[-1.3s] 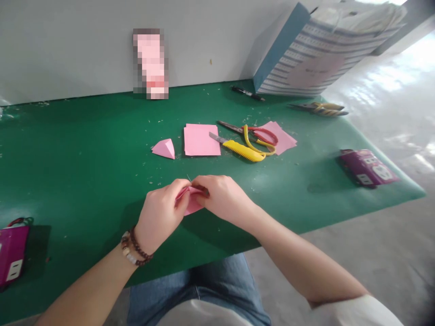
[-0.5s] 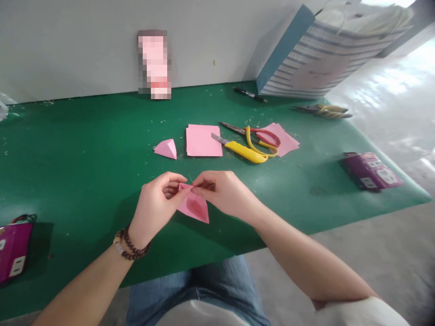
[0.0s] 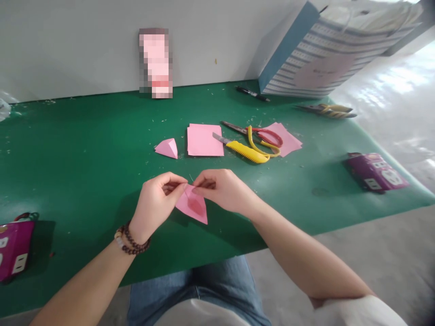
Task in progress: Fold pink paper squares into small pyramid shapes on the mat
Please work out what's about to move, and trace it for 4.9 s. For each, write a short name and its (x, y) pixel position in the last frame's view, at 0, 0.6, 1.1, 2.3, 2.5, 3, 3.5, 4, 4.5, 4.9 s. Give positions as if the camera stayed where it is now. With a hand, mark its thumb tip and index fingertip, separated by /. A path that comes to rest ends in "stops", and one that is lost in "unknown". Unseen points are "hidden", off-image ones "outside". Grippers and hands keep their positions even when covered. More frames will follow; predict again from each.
pink paper folded into a pyramid: (193, 203) (189, 196) (183, 193) (184, 183) (188, 186) (185, 186) (177, 185) (185, 179) (178, 176) (169, 158)
left hand: (187, 185)/(187, 183) (186, 186)/(185, 183) (184, 185)/(182, 176) (188, 183)/(186, 173) (183, 182)/(189, 177) (189, 184)/(189, 178) (186, 182)/(184, 176) (186, 182)/(181, 165) (173, 170)/(171, 158) (155, 160)/(154, 152)
right hand: (194, 189)/(193, 192) (201, 185)/(194, 186) (192, 193)/(185, 192) (196, 181)/(191, 184) (199, 180)/(194, 177) (198, 182)/(192, 181) (193, 186)/(180, 181) (193, 186)/(188, 170) (190, 176)/(183, 177) (180, 157)/(172, 155)

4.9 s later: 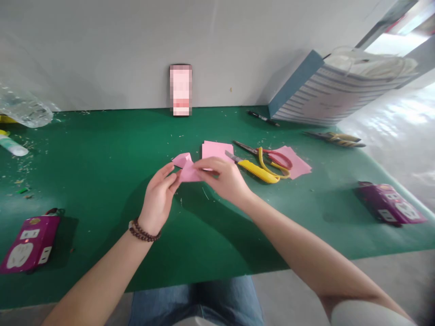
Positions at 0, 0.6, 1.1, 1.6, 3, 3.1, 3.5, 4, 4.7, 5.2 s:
pink paper folded into a pyramid: (190, 171) (180, 161) (186, 161) stops
pink paper square: (217, 152) (217, 152) (228, 147) (219, 156) (208, 235) (209, 232) (207, 229) stops
left hand: (176, 171)/(174, 164) (164, 164)/(167, 156) (164, 163)/(168, 158) (183, 174)/(184, 161) (196, 262)/(195, 262) (201, 254)/(194, 257) (200, 241)/(221, 229) (198, 235)/(210, 228) (198, 237)/(207, 225) (207, 234)/(207, 234)
right hand: (197, 171)/(190, 168) (181, 159)/(181, 156) (225, 152)/(220, 145) (219, 171)/(215, 159) (231, 242)/(224, 239) (227, 229)/(220, 221) (218, 220)/(214, 220) (216, 218)/(212, 217) stops

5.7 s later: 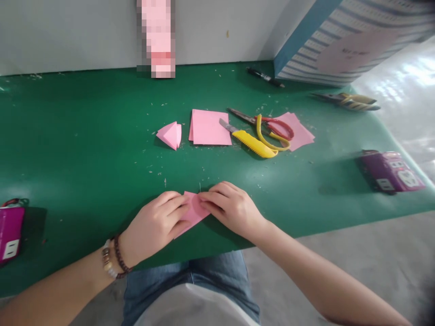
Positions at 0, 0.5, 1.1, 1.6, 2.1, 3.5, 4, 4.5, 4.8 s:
pink paper square: (192, 210) (198, 208) (198, 209) (199, 209) (197, 208) (196, 208) (197, 198) (192, 209) (199, 209)
left hand: (192, 219)/(192, 217) (191, 217)/(192, 206) (189, 218)/(193, 207) (188, 218)/(192, 208) (182, 214)/(192, 208) (182, 218)/(190, 204) (176, 209)/(190, 208) (185, 206)/(193, 185) (186, 208)/(195, 198)
right hand: (202, 201)/(199, 199) (209, 252)/(199, 246) (218, 234)/(220, 228) (240, 204)/(239, 197) (198, 220)/(198, 226) (225, 177)/(235, 166) (258, 189)/(256, 181) (213, 212)/(214, 219) (217, 216)/(214, 219)

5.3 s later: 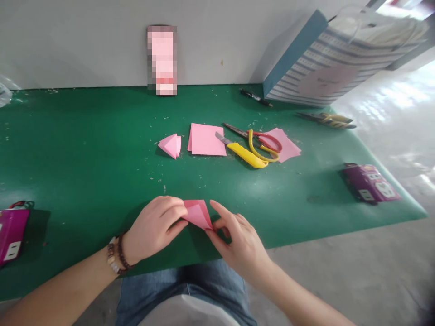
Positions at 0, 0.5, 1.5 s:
pink paper square: (197, 214) (196, 228) (197, 207)
left hand: (185, 219)/(187, 215) (177, 219)/(176, 235) (182, 218)/(197, 210)
right hand: (212, 226)/(209, 204) (217, 227)/(202, 228) (211, 204)/(202, 201)

